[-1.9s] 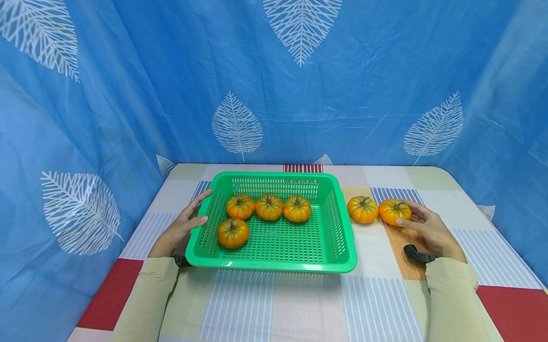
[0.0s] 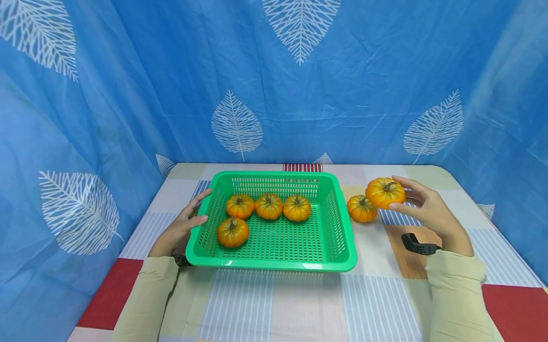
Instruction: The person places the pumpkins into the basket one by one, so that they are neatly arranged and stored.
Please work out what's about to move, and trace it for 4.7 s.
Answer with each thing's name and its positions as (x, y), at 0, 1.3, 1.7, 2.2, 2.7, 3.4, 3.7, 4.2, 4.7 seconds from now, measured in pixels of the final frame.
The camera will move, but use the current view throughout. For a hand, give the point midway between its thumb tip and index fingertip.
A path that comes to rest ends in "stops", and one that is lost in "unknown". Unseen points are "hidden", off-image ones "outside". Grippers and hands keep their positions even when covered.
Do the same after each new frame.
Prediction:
small orange pumpkin: (385, 193) (357, 201) (344, 205) (326, 206) (310, 212) (288, 217) (281, 219) (275, 223) (270, 229)
right hand: (396, 191) (364, 200) (352, 205) (333, 205) (314, 209) (291, 213) (284, 215) (277, 217) (273, 224)

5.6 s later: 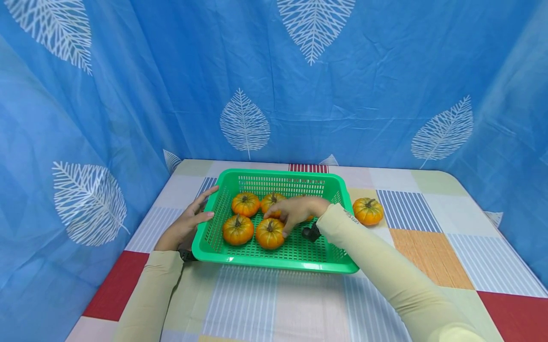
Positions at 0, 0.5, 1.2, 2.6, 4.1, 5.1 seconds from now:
right hand: (274, 229) (273, 226) (281, 211) (322, 194) (381, 181) (385, 194)

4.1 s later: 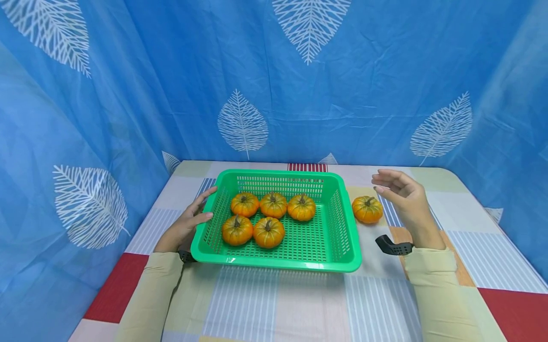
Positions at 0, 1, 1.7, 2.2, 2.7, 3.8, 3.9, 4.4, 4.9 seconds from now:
small orange pumpkin: (367, 210) (367, 210) (367, 210) (368, 210) (368, 211) (369, 206) (369, 206) (369, 198) (367, 192)
right hand: (379, 179) (384, 192) (380, 201) (376, 206) (375, 206) (377, 201) (376, 200) (377, 194) (376, 188)

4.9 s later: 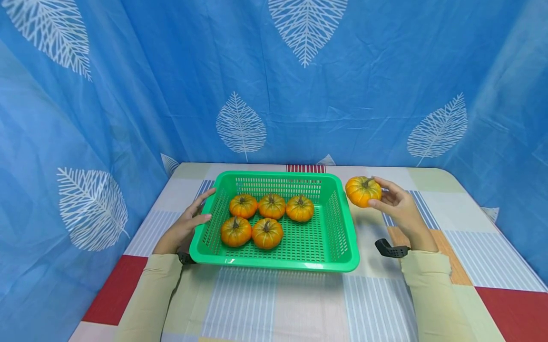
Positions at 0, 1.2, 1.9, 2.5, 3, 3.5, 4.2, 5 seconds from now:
small orange pumpkin: (363, 191) (340, 201) (328, 212) (320, 222) (314, 228) (312, 231) (306, 236) (302, 235)
right hand: (373, 188) (350, 200) (334, 211) (324, 221) (316, 227) (313, 231) (309, 236) (306, 233)

